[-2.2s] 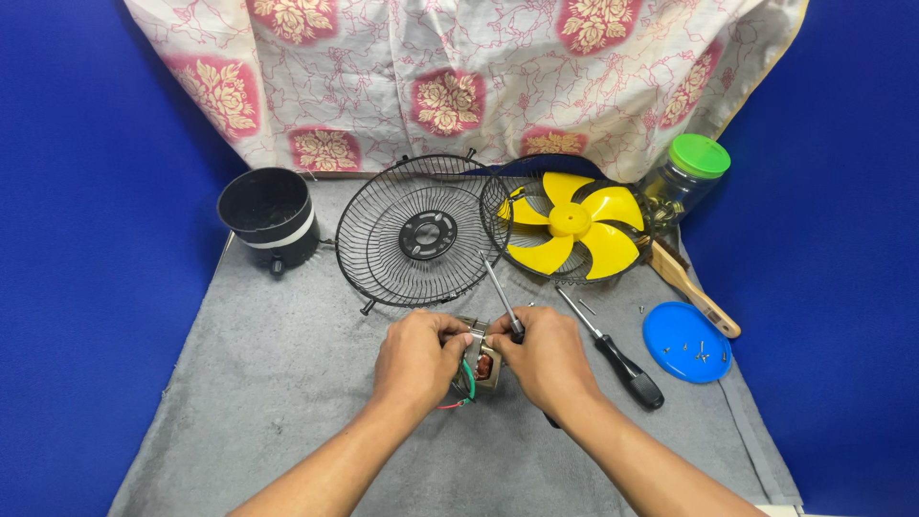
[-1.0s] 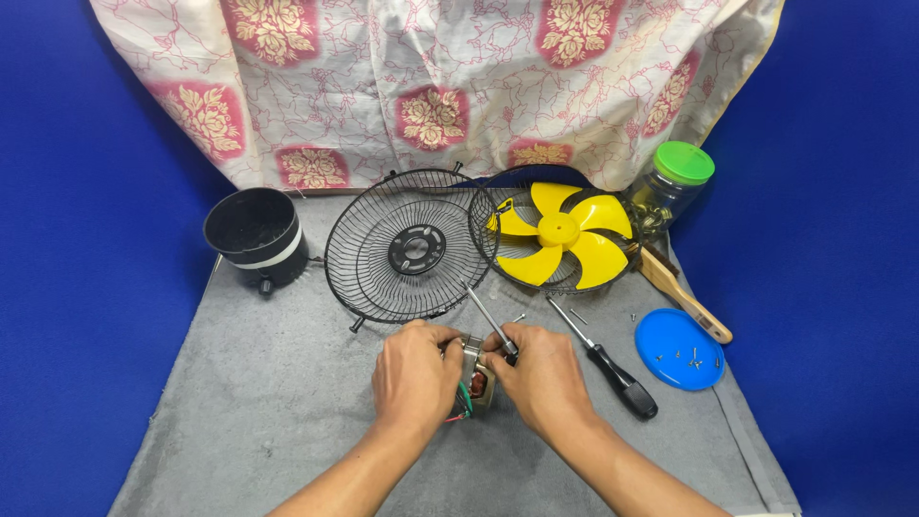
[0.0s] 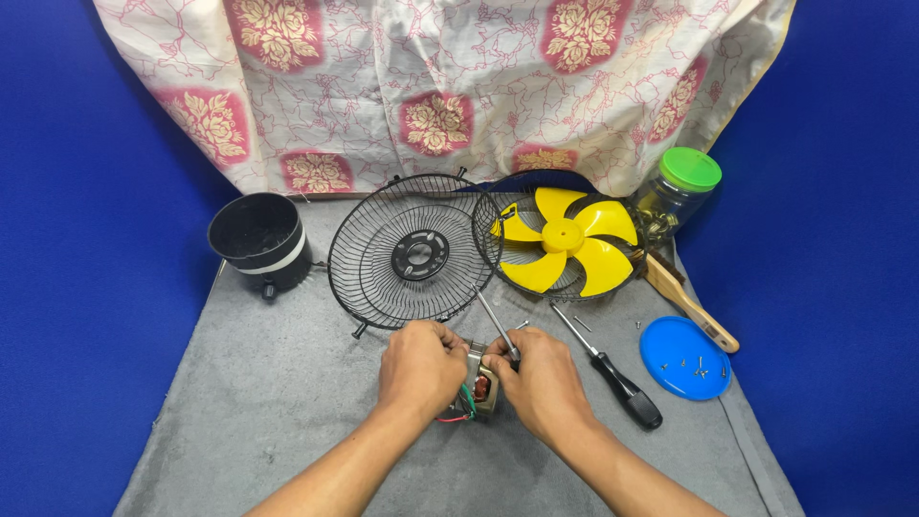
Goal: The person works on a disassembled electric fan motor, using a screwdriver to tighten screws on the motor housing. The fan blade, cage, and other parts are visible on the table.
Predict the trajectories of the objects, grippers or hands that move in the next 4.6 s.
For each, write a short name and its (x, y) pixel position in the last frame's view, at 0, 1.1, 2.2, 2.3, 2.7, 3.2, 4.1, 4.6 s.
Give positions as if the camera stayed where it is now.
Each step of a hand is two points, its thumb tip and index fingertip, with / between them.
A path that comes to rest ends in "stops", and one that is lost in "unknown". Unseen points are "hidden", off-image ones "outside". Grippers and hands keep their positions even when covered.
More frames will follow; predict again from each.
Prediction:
metal fan motor: (475, 379) (475, 373) (472, 365) (471, 366) (471, 366) (468, 366) stops
black-handled screwdriver: (515, 359) (523, 363) (519, 361) (523, 356) (530, 377) (550, 404) (509, 344) (494, 341)
left hand: (463, 349)/(461, 352) (495, 385)/(468, 345) (485, 370)/(453, 332) (486, 373)/(454, 333) (486, 371)/(452, 329) (488, 372)/(454, 333) (489, 372)/(452, 337) (482, 370)/(451, 340)
right hand: (490, 360)/(498, 356) (497, 360)/(503, 354) (495, 369)/(493, 351) (505, 368)/(496, 346) (514, 393)/(509, 353) (533, 418)/(530, 378) (482, 353)/(488, 343) (473, 344)/(486, 341)

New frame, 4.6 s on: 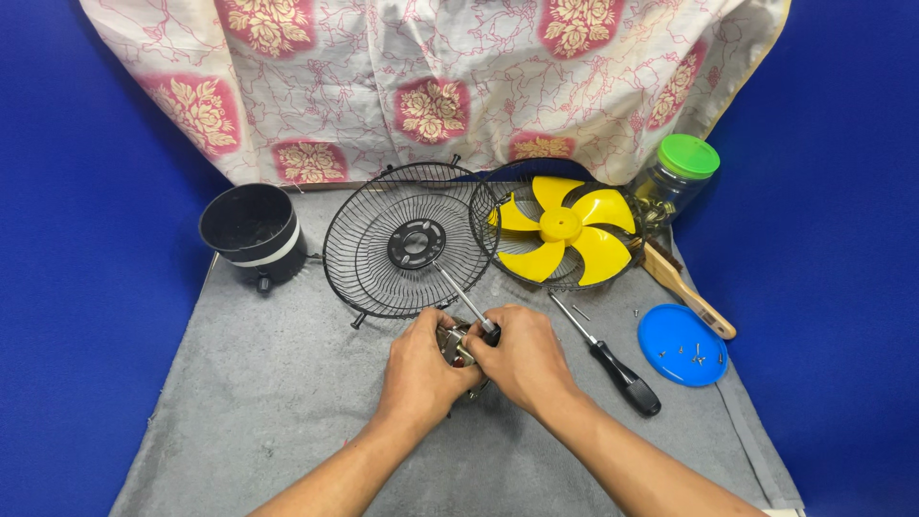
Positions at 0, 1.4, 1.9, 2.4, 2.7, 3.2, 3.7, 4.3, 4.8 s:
black-handled screwdriver: (491, 333) (497, 340) (505, 342) (506, 344) (506, 341) (520, 343) (519, 342) (504, 336) (515, 341)
right hand: (470, 337)/(483, 334) (475, 347)/(481, 341) (481, 347)/(485, 341) (480, 348)/(484, 341) (482, 350)/(486, 344) (484, 354)/(486, 357) (486, 349)/(489, 353) (474, 343)/(478, 348) (482, 346)/(482, 335)

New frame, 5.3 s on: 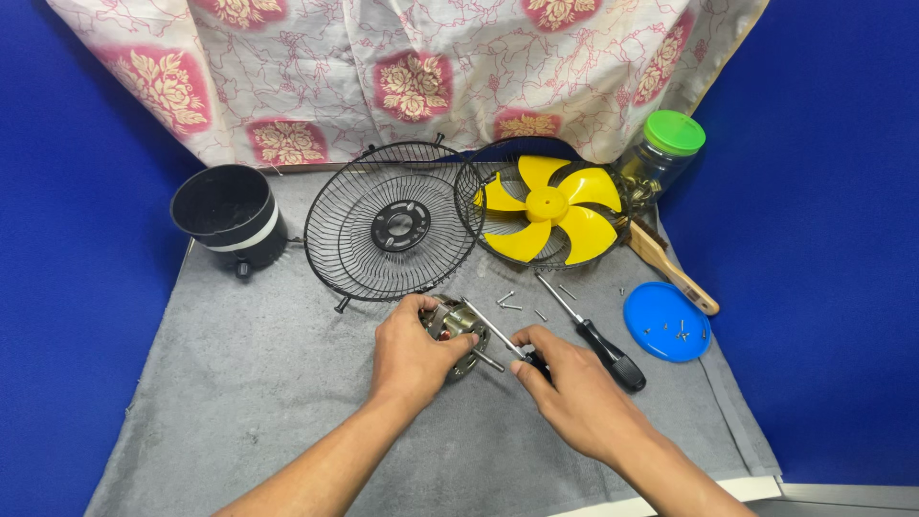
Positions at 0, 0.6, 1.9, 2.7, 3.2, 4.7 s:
right hand: (513, 368)/(516, 348) (515, 385)/(514, 359) (522, 381)/(527, 379) (527, 378)/(525, 392) (524, 380)/(545, 396) (535, 369)/(545, 389)

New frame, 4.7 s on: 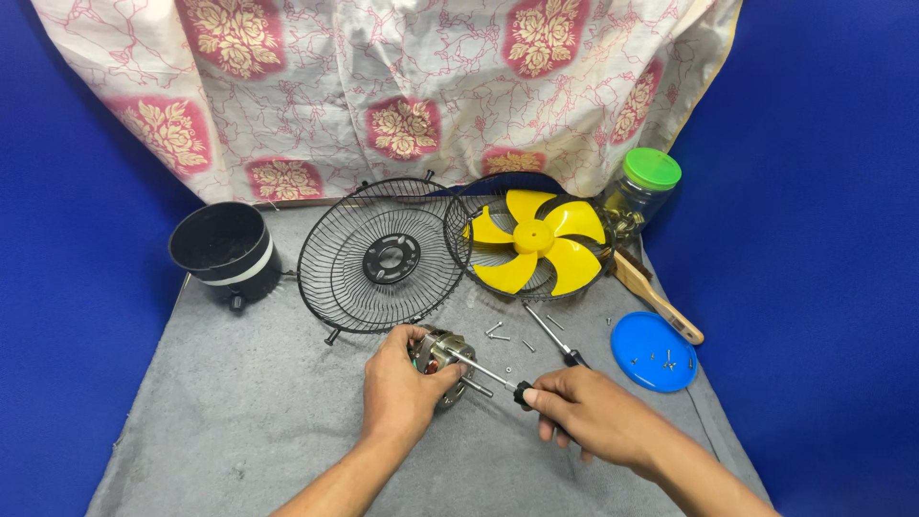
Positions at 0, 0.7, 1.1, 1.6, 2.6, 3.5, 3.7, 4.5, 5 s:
right hand: (522, 400)/(534, 420) (526, 418)/(541, 403) (525, 418)/(542, 408) (512, 412)/(522, 407) (521, 419)/(523, 398) (524, 428)/(524, 400) (528, 436)/(526, 403) (526, 420)/(529, 408) (530, 429)/(538, 412)

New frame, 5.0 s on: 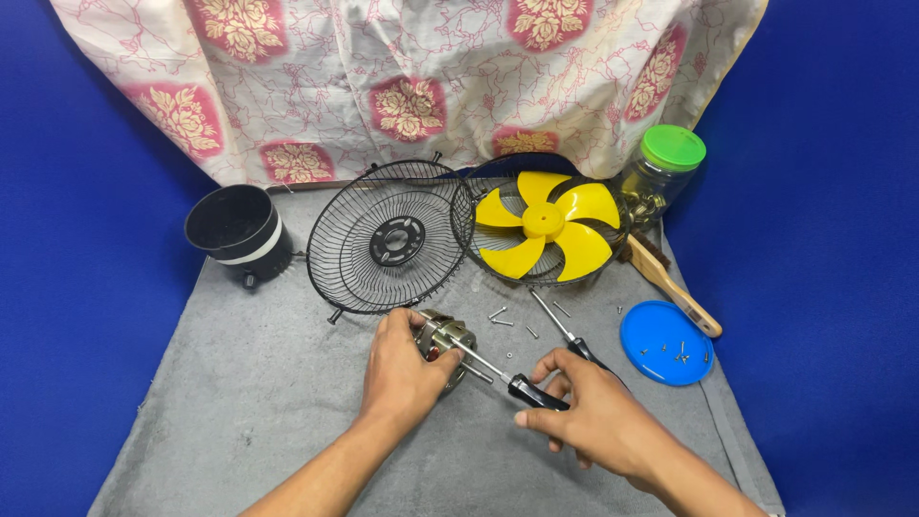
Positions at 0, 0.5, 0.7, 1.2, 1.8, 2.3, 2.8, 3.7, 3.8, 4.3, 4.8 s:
black-handled screwdriver: (523, 389) (523, 381) (525, 380) (520, 375) (521, 374) (522, 372) stops
right hand: (523, 417)/(534, 400) (522, 398)/(536, 393) (526, 377)/(534, 398) (520, 392)/(533, 395) (523, 389)/(533, 399) (528, 376)/(532, 393) (523, 381)/(532, 386) (525, 395)/(539, 388) (529, 380)/(539, 394) (527, 368)/(535, 382) (525, 374)/(534, 377)

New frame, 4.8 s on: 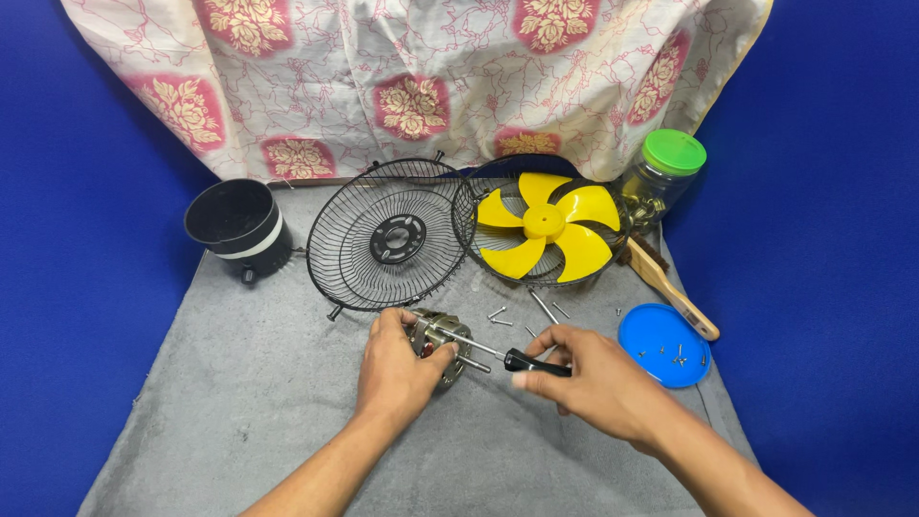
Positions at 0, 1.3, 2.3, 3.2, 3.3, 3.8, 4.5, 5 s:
right hand: (521, 370)/(530, 374) (516, 379)/(528, 384) (517, 379)/(525, 382) (513, 393)/(528, 382) (514, 400)/(528, 387) (518, 394)/(526, 391) (515, 380)/(522, 382) (519, 382)/(521, 399)

